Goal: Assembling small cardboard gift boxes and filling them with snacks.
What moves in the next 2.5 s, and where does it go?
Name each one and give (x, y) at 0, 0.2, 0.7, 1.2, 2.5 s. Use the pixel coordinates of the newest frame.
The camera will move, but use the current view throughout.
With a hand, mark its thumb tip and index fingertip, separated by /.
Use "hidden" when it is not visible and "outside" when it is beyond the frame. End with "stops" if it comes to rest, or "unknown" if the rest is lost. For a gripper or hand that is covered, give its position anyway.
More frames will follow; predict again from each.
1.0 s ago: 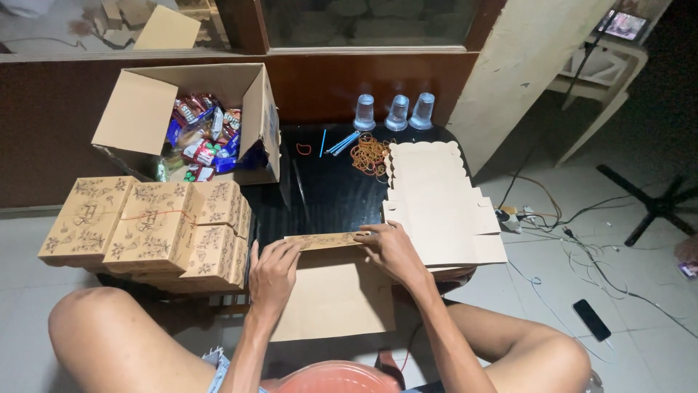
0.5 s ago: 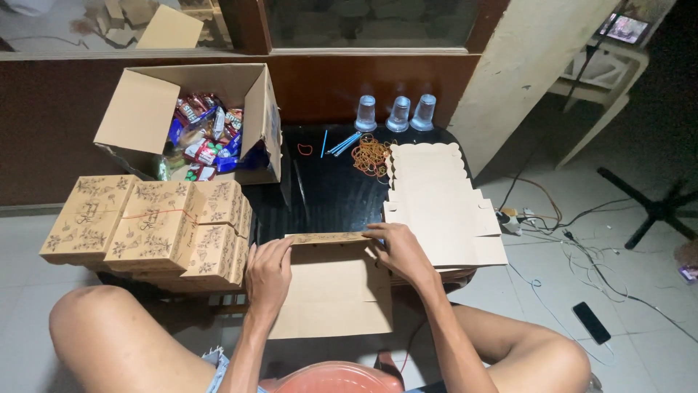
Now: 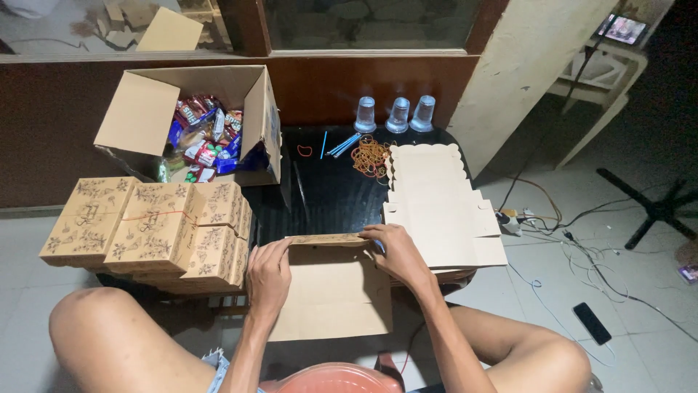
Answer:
left hand: (283, 251)/(293, 240) (290, 252)/(296, 241) (308, 259)/(314, 245) (297, 252)/(304, 244) (284, 249)/(285, 235)
right hand: (370, 248)/(358, 235) (363, 259)/(353, 242) (323, 260)/(318, 252) (343, 252)/(337, 249) (351, 248)/(347, 229)

